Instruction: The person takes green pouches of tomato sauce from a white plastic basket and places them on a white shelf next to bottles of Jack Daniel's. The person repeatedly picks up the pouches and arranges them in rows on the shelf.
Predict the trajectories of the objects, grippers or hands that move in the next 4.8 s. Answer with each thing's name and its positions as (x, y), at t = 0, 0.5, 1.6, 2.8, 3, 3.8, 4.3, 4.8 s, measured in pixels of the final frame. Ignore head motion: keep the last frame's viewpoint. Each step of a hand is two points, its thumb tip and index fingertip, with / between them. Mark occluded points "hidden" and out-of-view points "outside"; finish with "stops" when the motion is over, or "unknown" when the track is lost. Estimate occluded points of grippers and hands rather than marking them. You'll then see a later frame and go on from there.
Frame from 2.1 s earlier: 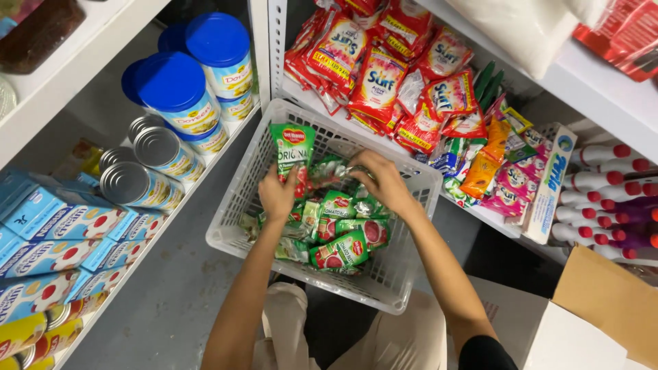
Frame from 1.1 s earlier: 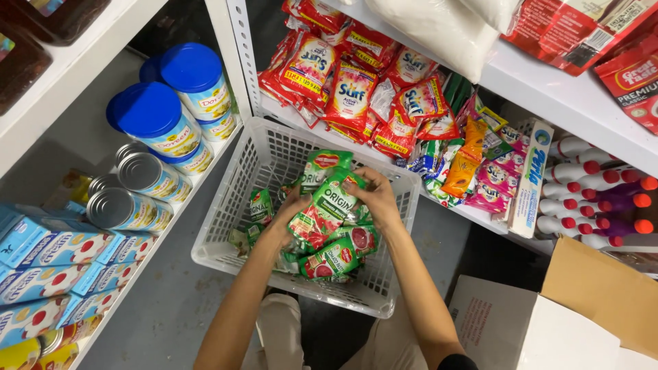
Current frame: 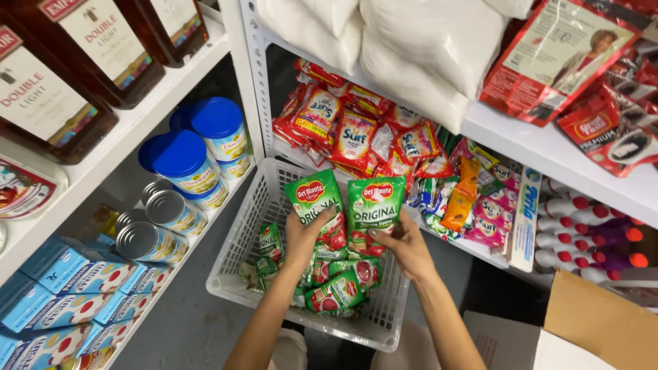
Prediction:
green Del Monte tomato sauce pouch: (319, 209) (326, 169) hidden hidden hidden hidden hidden hidden
green Del Monte tomato sauce pouch: (374, 214) (377, 189) hidden hidden hidden hidden hidden hidden
left hand: (330, 210)/(325, 202) (337, 170)/(330, 152) unknown
right hand: (374, 233)/(379, 205) (379, 200)/(382, 176) unknown

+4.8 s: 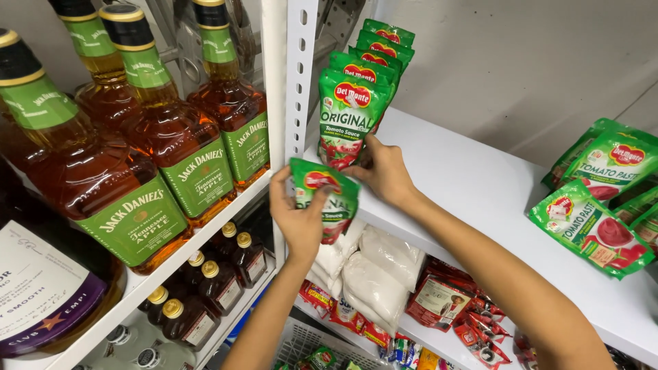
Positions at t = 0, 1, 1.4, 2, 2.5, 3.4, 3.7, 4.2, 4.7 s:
green Del Monte tomato sauce pouch: (326, 200) (333, 217) (359, 215) (361, 151) (352, 147) (340, 150) (334, 149) (336, 153) (332, 161)
green Del Monte tomato sauce pouch: (347, 120) (348, 126) (351, 123) (357, 109) stops
left hand: (332, 186)/(302, 164) (308, 173)/(314, 162) (350, 171)/(322, 148) (332, 103)/(337, 101) (354, 159)/(357, 140) (345, 215)/(321, 173) (324, 209)/(314, 172) (339, 230)/(326, 196) (336, 251)/(317, 226)
right hand: (347, 171)/(363, 154) (357, 169)/(357, 161) (362, 176)/(359, 162) (354, 194)/(361, 180) (357, 188)/(360, 176) (351, 185)/(359, 188) (341, 181)/(348, 179) (340, 184)/(348, 184) (346, 234)/(372, 210)

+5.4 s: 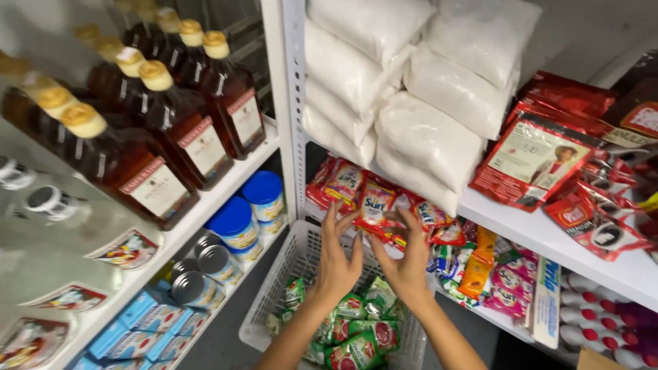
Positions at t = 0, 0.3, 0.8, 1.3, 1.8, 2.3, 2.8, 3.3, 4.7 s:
green Del Monte tomato sauce pouch: hidden hidden (330, 272) (330, 272) (327, 267) (328, 265) (307, 284) (336, 288) (278, 288)
green Del Monte tomato sauce pouch: (294, 294) (294, 294) (294, 294) (294, 294) (294, 294) (294, 294) (294, 294) (294, 294) (300, 274)
left hand: (358, 237)/(332, 203) (351, 279)/(336, 251) (337, 307)/(331, 276) (331, 324)/(330, 310) (333, 323)/(335, 310) (327, 312)/(313, 300) (310, 283)/(316, 281) (338, 310)/(334, 289) (285, 292)/(278, 283)
right hand: (371, 237)/(401, 209) (361, 283)/(376, 256) (353, 308)/(359, 281) (363, 316)/(365, 286) (343, 279)/(339, 269) (317, 273)/(318, 264) (320, 312)/(314, 301) (340, 262)/(341, 263) (306, 271)/(313, 278)

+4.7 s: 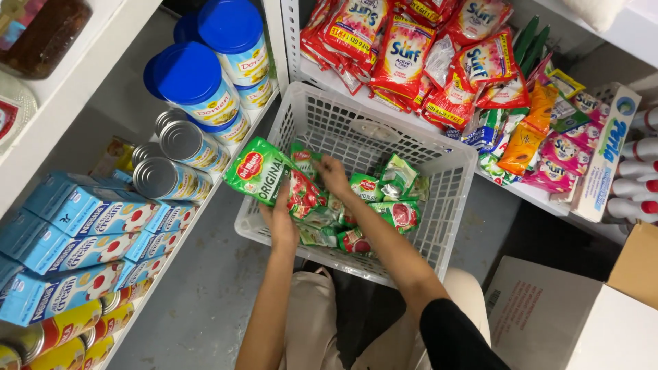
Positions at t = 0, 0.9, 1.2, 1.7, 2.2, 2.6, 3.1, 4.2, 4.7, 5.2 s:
green Del Monte tomato sauce pouch: (273, 178) (316, 174) (307, 170) (313, 172) (345, 181) (377, 177) (358, 173) (471, 153) hidden hidden
green Del Monte tomato sauce pouch: (304, 162) (348, 173) (337, 163) (346, 171) (388, 178) (422, 178) (415, 183) (518, 165) hidden hidden
left hand: (285, 184)/(274, 174) (349, 211)/(342, 183) (345, 202)/(339, 183) (347, 197)/(343, 186) (351, 192)/(348, 183) (373, 193)/(366, 174) (363, 189)/(355, 168) (449, 168)/(444, 152) unknown
right hand: (311, 160)/(322, 169) (355, 156)/(353, 130) (353, 199)/(358, 174) (368, 213)/(363, 187) (390, 203)/(387, 174) (412, 206)/(412, 157) (419, 215)/(415, 164) (503, 177)/(508, 150) outside unknown

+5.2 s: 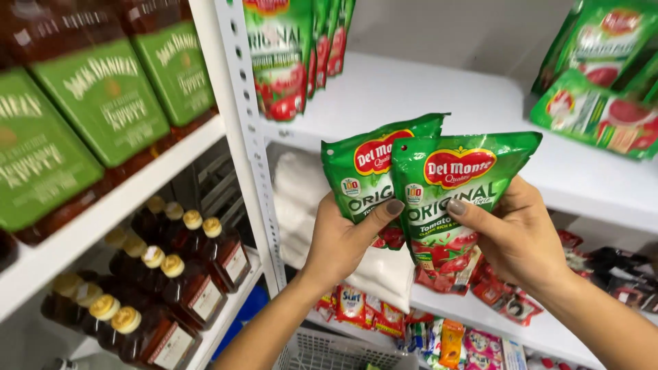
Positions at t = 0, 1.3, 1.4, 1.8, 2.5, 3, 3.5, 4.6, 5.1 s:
green Del Monte tomato sauce pouch: (372, 185) (416, 74) (413, 82) (394, 145) (400, 138) (396, 141) (398, 119) (409, 8) outside
green Del Monte tomato sauce pouch: (454, 209) hidden outside outside outside outside outside stops
left hand: (398, 204)/(398, 193) (420, 85)/(418, 71) (414, 92)/(416, 76) (391, 162)/(398, 134) (400, 146)/(397, 125) (397, 152)/(398, 134) (403, 126)/(402, 119) (420, 66)/(377, 37) (411, 57)/(364, 27)
right hand: (456, 207)/(451, 174) (413, 48)/(412, 33) (404, 42)/(404, 25) (391, 42)/(396, 21) (376, 28)/(384, 5) (370, 30)/(381, 7) (396, 49)/outside (399, 46)/(406, 37) (374, 35)/(383, 22)

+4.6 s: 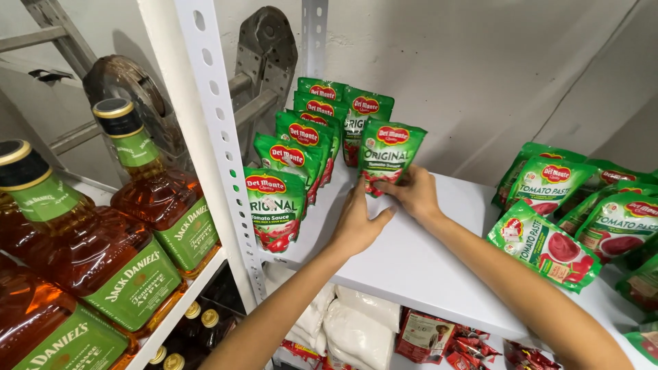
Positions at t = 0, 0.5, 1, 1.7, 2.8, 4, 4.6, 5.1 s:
green Del Monte tomato sauce pouch: (389, 157) (364, 144) (361, 135) (365, 132) hidden hidden hidden hidden
left hand: (395, 211)/(362, 174) (388, 199)/(352, 162) (380, 195)/(347, 156) (372, 191)/(344, 157) outside outside outside outside
right hand: (379, 185)/(386, 175) (360, 173)/(367, 160) (360, 173)/(372, 159) (360, 174)/(381, 164) outside outside outside outside

